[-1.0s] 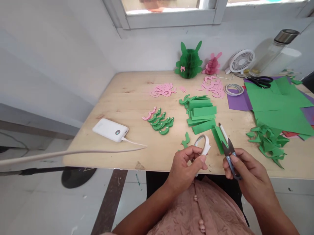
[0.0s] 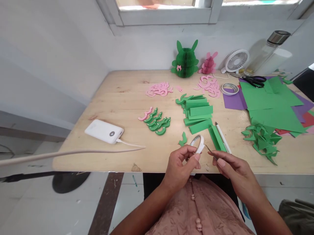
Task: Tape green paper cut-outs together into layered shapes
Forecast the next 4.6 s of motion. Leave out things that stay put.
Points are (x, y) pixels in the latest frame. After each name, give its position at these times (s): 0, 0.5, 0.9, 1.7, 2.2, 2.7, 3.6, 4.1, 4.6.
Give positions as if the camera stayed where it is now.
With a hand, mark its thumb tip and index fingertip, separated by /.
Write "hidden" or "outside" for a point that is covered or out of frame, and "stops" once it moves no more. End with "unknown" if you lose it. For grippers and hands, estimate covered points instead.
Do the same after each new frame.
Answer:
white tape roll: (197, 145) (198, 146) (198, 146) (199, 146) (200, 147) (200, 147) (202, 148) (202, 148) (212, 145)
blue-handled thread snips: (216, 156) (216, 158) (215, 159) (217, 159) (217, 160) (217, 159) (219, 159) (226, 160) (245, 159)
small piece of white tape: hidden hidden hidden hidden hidden hidden hidden (214, 146) (234, 144)
left hand: (200, 154)/(201, 156) (202, 155)/(202, 158) (202, 156)/(201, 158) (204, 155)/(202, 158) (203, 155)/(203, 158) (202, 155)/(203, 158) (204, 156)/(204, 159) (204, 156)/(203, 162) (214, 158)/(216, 160)
right hand: (216, 160)/(209, 154) (215, 160)/(208, 154) (214, 161)/(207, 156) (213, 162)/(206, 156) (213, 161)/(206, 156) (214, 162)/(207, 156) (216, 161)/(211, 160) (222, 162)/(219, 154) (238, 161)/(234, 153)

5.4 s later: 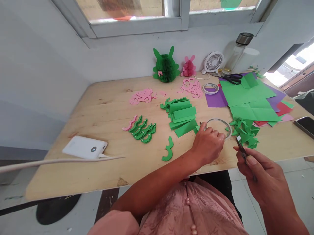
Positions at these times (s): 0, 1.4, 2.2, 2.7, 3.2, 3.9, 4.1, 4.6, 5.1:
blue-handled thread snips: (245, 157) (199, 160) (196, 162) (196, 157) (189, 156) stops
small piece of white tape: (238, 138) (187, 152) (181, 156) (175, 149) (174, 148) stops
left hand: (222, 141)/(220, 141) (180, 150)/(183, 151) (179, 156)/(180, 158) (176, 151)/(176, 151) (175, 151)/(175, 149) (175, 150)/(174, 148) stops
right hand: (244, 157)/(239, 149) (195, 165)/(191, 159) (192, 167)/(188, 160) (193, 161)/(190, 156) (186, 161)/(184, 154) (185, 160)/(183, 152) stops

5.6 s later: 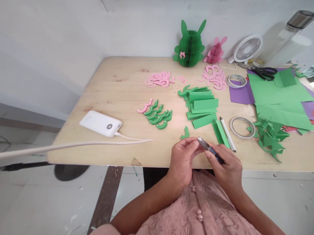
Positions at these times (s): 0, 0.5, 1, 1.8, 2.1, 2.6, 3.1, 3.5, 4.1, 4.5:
left hand: (201, 142)/(199, 141) (201, 142)/(199, 142) (202, 141)/(199, 142) (202, 142)/(199, 142) (202, 142)/(198, 142) (202, 141)/(198, 141) (198, 139)/(194, 138) (197, 142)/(197, 127) (193, 144)/(202, 134) (196, 143)/(205, 135)

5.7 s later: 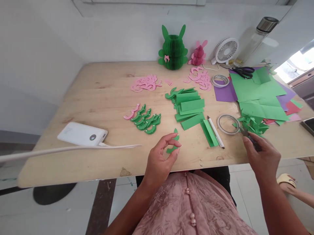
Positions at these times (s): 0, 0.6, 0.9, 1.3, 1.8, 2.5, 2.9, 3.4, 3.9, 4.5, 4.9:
blue-handled thread snips: (249, 137) (245, 130) (246, 129) (245, 132) stops
left hand: (178, 150)/(176, 136) (170, 152)/(167, 140) (164, 151)/(161, 140) (162, 151)/(161, 139) (171, 155)/(170, 138) (174, 153)/(174, 137) (173, 153)/(173, 137) (171, 153)/(169, 137) (171, 154)/(169, 137) (169, 154)/(169, 138) (168, 153)/(166, 138)
right hand: (244, 139)/(245, 133) (241, 131)/(245, 126) (239, 131)/(246, 126) (237, 137)/(240, 126) (187, 154)/(180, 145) (185, 155)/(178, 143) stops

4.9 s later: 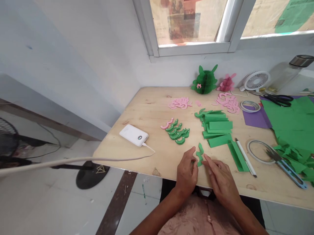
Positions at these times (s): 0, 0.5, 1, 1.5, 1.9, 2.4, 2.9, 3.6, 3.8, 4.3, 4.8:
small piece of white tape: hidden (195, 155) (200, 158) (201, 162) (201, 162) (202, 162) (204, 159) (207, 153) stops
left hand: (195, 163)/(195, 148) (192, 154)/(185, 145) (201, 162)/(191, 146) (200, 162)/(193, 145) (200, 162)/(194, 144) (200, 162)/(195, 145) (196, 162)/(193, 145) (203, 168)/(208, 156) (203, 169)/(207, 157) (201, 169)/(206, 159) (200, 166)/(205, 157)
right hand: (210, 172)/(205, 156) (211, 170)/(206, 156) (205, 160)/(201, 158) (204, 161)/(202, 163) (204, 162)/(203, 163) (204, 162)/(204, 165) (207, 161)/(206, 163) (208, 153)/(209, 156) stops

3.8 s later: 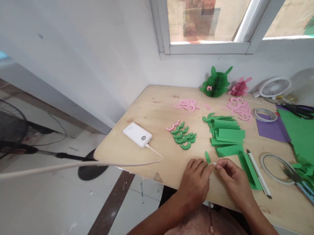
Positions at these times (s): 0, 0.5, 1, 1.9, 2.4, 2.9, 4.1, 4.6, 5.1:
small piece of white tape: (215, 164) (213, 164) (212, 162) (207, 158) stops
left hand: (209, 181)/(215, 169) (208, 182)/(214, 171) (207, 177)/(213, 168) (207, 178)/(212, 169) (207, 179)/(211, 171) (206, 178)/(211, 171) (206, 179)/(211, 172) (208, 181)/(210, 173) (209, 181)/(212, 170)
right hand: (216, 165)/(216, 168) (215, 164)/(215, 169) (214, 164)/(214, 167) (209, 159)/(208, 161) (208, 159)/(207, 160) stops

